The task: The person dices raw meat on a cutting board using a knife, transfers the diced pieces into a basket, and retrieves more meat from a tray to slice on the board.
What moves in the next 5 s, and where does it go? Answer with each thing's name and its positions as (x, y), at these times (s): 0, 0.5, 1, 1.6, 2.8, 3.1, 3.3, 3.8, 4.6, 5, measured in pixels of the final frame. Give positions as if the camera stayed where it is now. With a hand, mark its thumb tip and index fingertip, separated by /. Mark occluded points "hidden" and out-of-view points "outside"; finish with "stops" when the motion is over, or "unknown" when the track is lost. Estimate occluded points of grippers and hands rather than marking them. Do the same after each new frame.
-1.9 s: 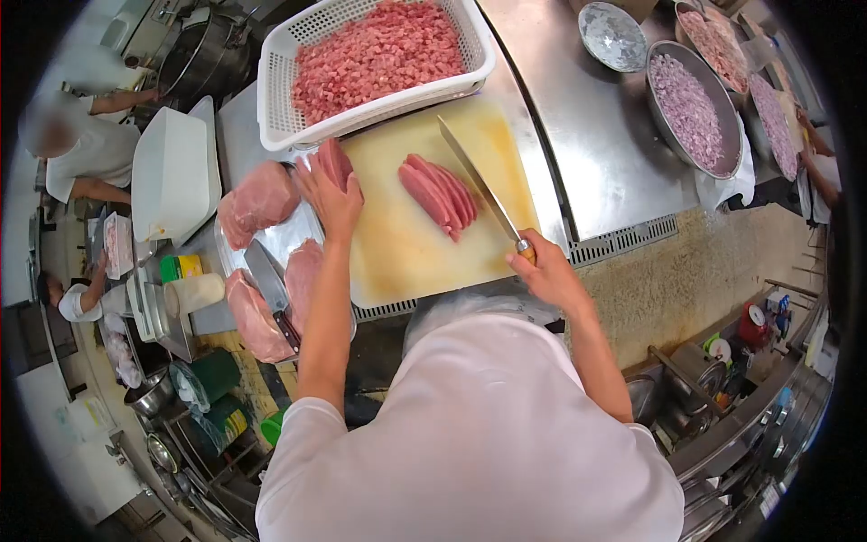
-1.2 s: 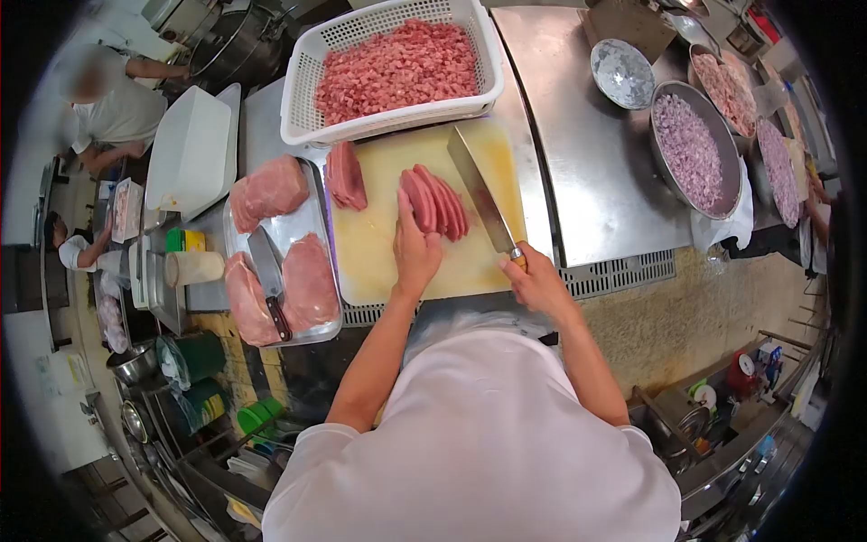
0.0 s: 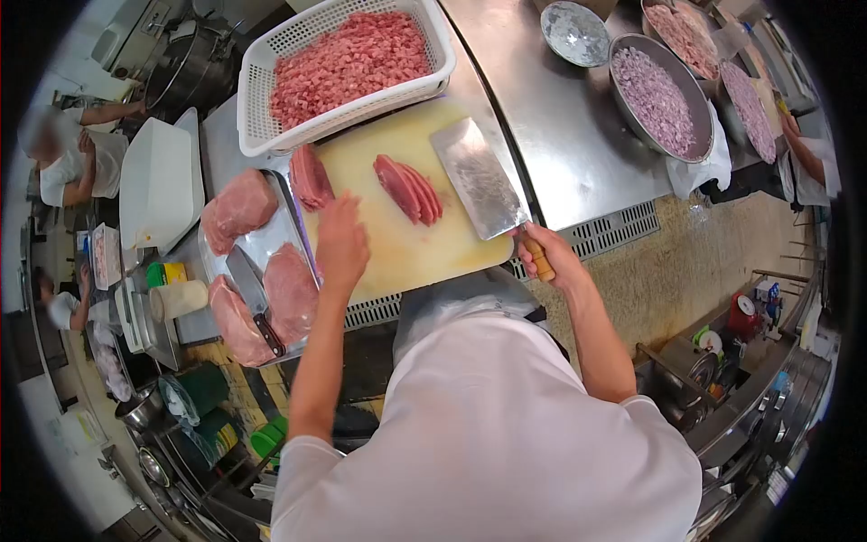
cleaver with wooden handle: (484, 187) (482, 193) (464, 192) (456, 195) (402, 209) (389, 194) (398, 212) (396, 207) (384, 201) (391, 204)
batch of cut raw meat: (408, 190) (418, 201) (407, 215) stops
left hand: (359, 230)/(355, 196) (411, 213)/(425, 186) (407, 239)/(414, 206) (425, 237)/(384, 185) (396, 213)/(392, 206) (395, 216)/(390, 206) (393, 219)/(390, 211) (396, 217)/(391, 208) (395, 223)/(394, 219) (394, 226)/(390, 221)
right hand: (528, 221)/(512, 237) (517, 236)/(503, 246) (491, 259)/(493, 240) (484, 257)/(488, 250) (435, 252)/(449, 247) (425, 233)/(440, 231) (435, 262)/(451, 258) (428, 251)/(442, 246) (417, 248)/(433, 242) (426, 255)/(441, 251)

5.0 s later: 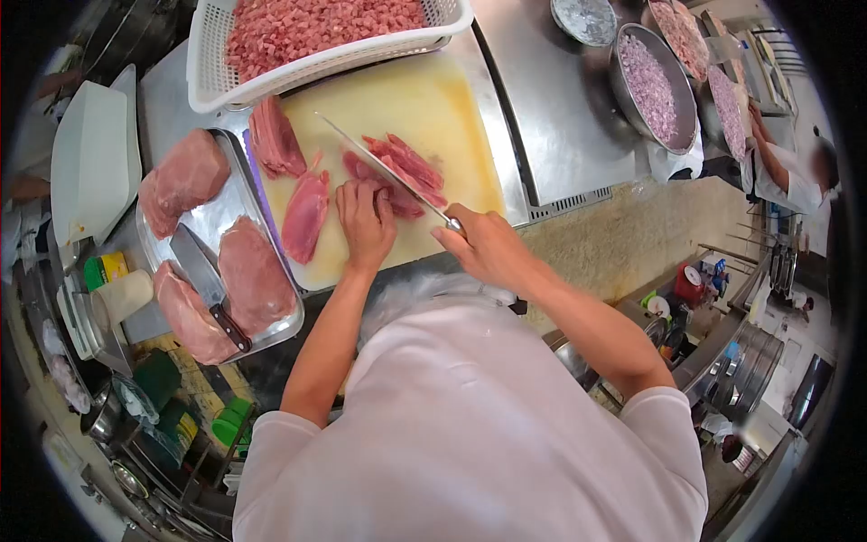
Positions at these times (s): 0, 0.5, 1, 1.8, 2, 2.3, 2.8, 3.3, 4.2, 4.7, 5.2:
cleaver with wooden handle: (390, 172) (364, 163) (385, 182) (366, 157) (385, 138) (423, 152) (452, 156) (465, 146) (489, 147) (489, 158) (489, 157)
batch of cut raw meat: (397, 175) (397, 169) (398, 177) (400, 171) (397, 178) (401, 171) (384, 148) (392, 181) (390, 172) (396, 170) (411, 166)
left hand: (381, 196)/(378, 190) (380, 194)/(379, 192) (378, 197)/(376, 194) (379, 198)/(377, 196) (380, 196)/(373, 191) (407, 175)/(355, 161) (408, 159)/(374, 123) (425, 163)/(452, 148) (363, 196)/(360, 189) (394, 180)/(367, 145) (431, 189)/(426, 153)
right hand: (436, 235)/(447, 227) (408, 218)/(422, 210) (432, 246)/(448, 243) (411, 205)/(417, 198) (444, 201)/(447, 197) (462, 225)/(466, 190) (473, 219)/(471, 223) (512, 210)/(500, 222) (511, 232)/(505, 213) (503, 237)/(504, 212) (503, 237)/(498, 216)

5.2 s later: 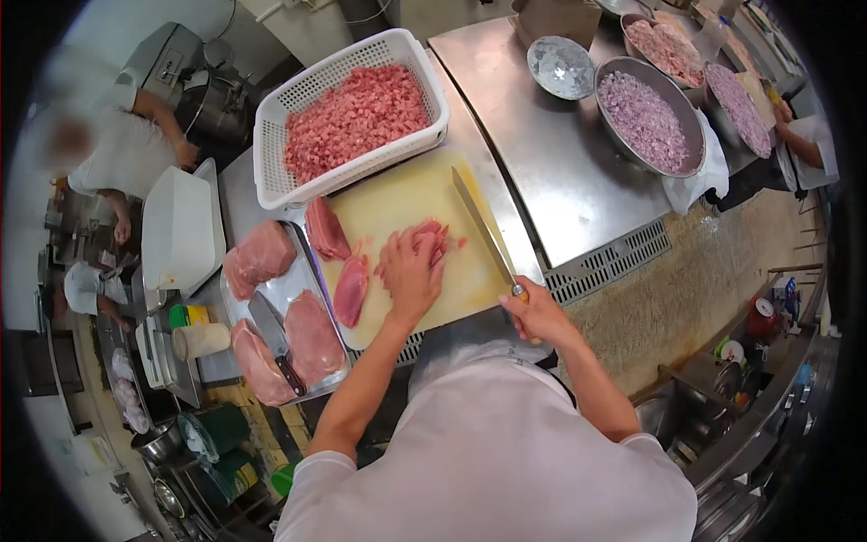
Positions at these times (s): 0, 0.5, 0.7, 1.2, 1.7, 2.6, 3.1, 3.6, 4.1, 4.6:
cleaver with wooden handle: (485, 230) (474, 243) (470, 242) (433, 227) (414, 217) (409, 219) (417, 230) (415, 236) (408, 236) (398, 233)
left hand: (442, 264)/(430, 235) (437, 246)/(427, 228) (429, 244)/(414, 229) (432, 244)/(422, 229) (426, 243)/(420, 230) (412, 243)/(408, 230) (410, 244)/(406, 233) (409, 246)/(407, 237) (403, 245)/(400, 235) (405, 254)/(400, 243)
right hand: (500, 298)/(505, 282) (499, 299)/(504, 286) (505, 289)/(515, 278) (469, 266)/(485, 267) (449, 257)/(465, 269) (435, 262)/(448, 262) (442, 276)/(459, 283) (439, 282)/(454, 287) (437, 279)/(453, 285) (420, 279)/(440, 287)

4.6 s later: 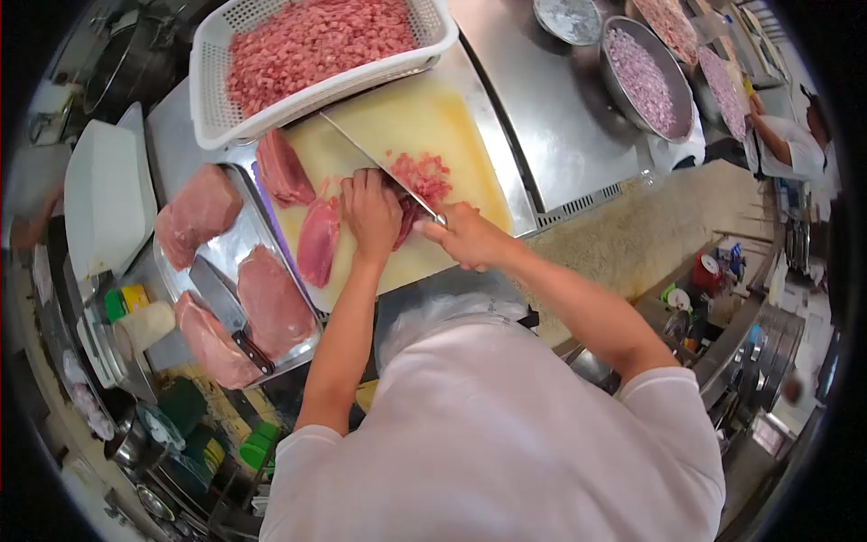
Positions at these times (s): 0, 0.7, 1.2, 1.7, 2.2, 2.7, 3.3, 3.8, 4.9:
cleaver with wooden handle: (385, 169) (418, 176) (395, 164) (402, 170) (418, 179) (409, 186) (390, 175) (418, 176) (411, 173)
left hand: (386, 194)/(381, 182) (409, 200)/(378, 166) (388, 176)/(378, 165) (390, 183)/(379, 167) (396, 192)/(389, 178) (384, 194)/(380, 182) (388, 201)/(384, 191) (418, 213)/(381, 176) (419, 214)/(391, 177)
right hand: (418, 226)/(436, 234) (466, 239)/(467, 232) (444, 219)/(451, 220) (440, 234)/(454, 254) (461, 233)/(469, 246) (458, 239)/(469, 251) (429, 236)/(445, 253) (461, 239)/(471, 254) (451, 228)/(463, 247)

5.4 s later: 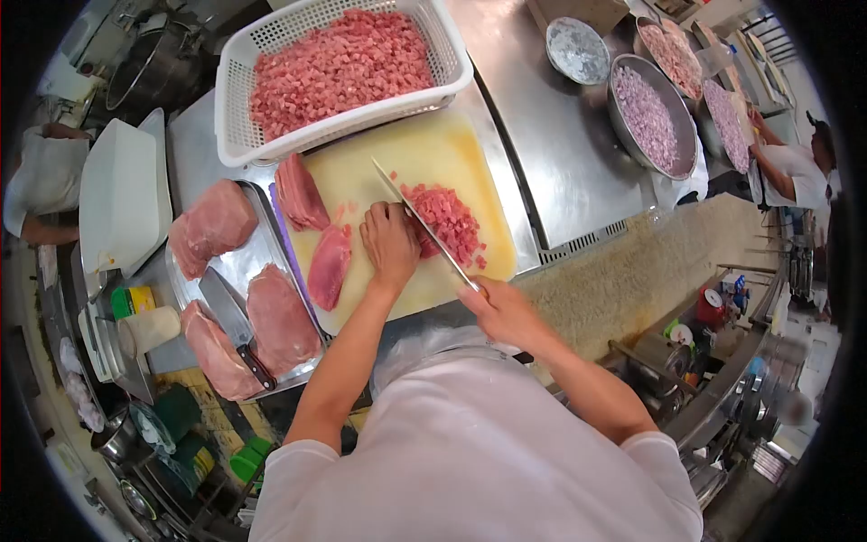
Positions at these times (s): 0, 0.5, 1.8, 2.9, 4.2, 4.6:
cleaver with wooden handle: (427, 226) (409, 207) (416, 201) (395, 193) (405, 223) (404, 234)
left hand: (405, 220)/(400, 209) (406, 221)/(400, 210) (425, 259)/(392, 213) (392, 214)/(388, 202) (393, 226)/(390, 214) (390, 232)/(386, 222)
right hand: (459, 290)/(473, 303) (434, 273)/(439, 276) (454, 258)/(462, 272) (429, 250)/(439, 259) (434, 278)/(442, 280) (430, 291)/(447, 304)

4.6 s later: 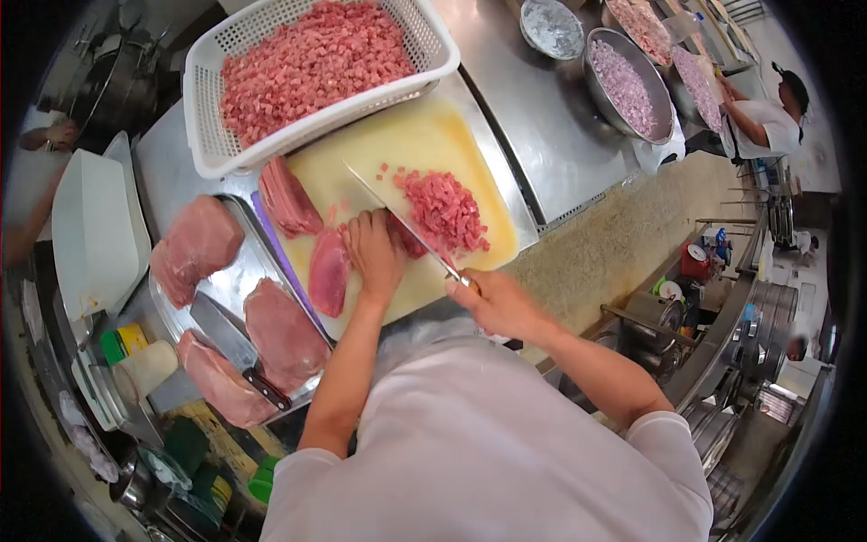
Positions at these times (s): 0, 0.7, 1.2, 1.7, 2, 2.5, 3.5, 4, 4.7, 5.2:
cleaver with wooden handle: (409, 226) (374, 198) (381, 219) (366, 210) (380, 240) (484, 264) (447, 222) (495, 217) (508, 233) (428, 238)
batch of cut raw meat: (438, 214) (435, 213) (432, 218) (437, 217) (437, 217) (434, 195) (417, 199) (438, 153) (354, 40) hidden
left hand: (389, 226)/(384, 216) (384, 242)/(383, 227) (380, 257)/(381, 246) (376, 261)/(378, 254) (390, 245)/(377, 230) (405, 200)/(389, 169) (473, 221)/(444, 186) (503, 185)/(475, 135) (411, 191)/(400, 160) (408, 201)/(376, 184)
right hand: (446, 281)/(462, 291) (410, 267)/(426, 278) (415, 279)/(431, 298) (398, 270)/(410, 290) (444, 317)/(448, 294) (538, 335)/(541, 316) (469, 283)/(462, 284) (527, 285)/(514, 296) (537, 297)/(532, 292) (468, 299)/(464, 291)

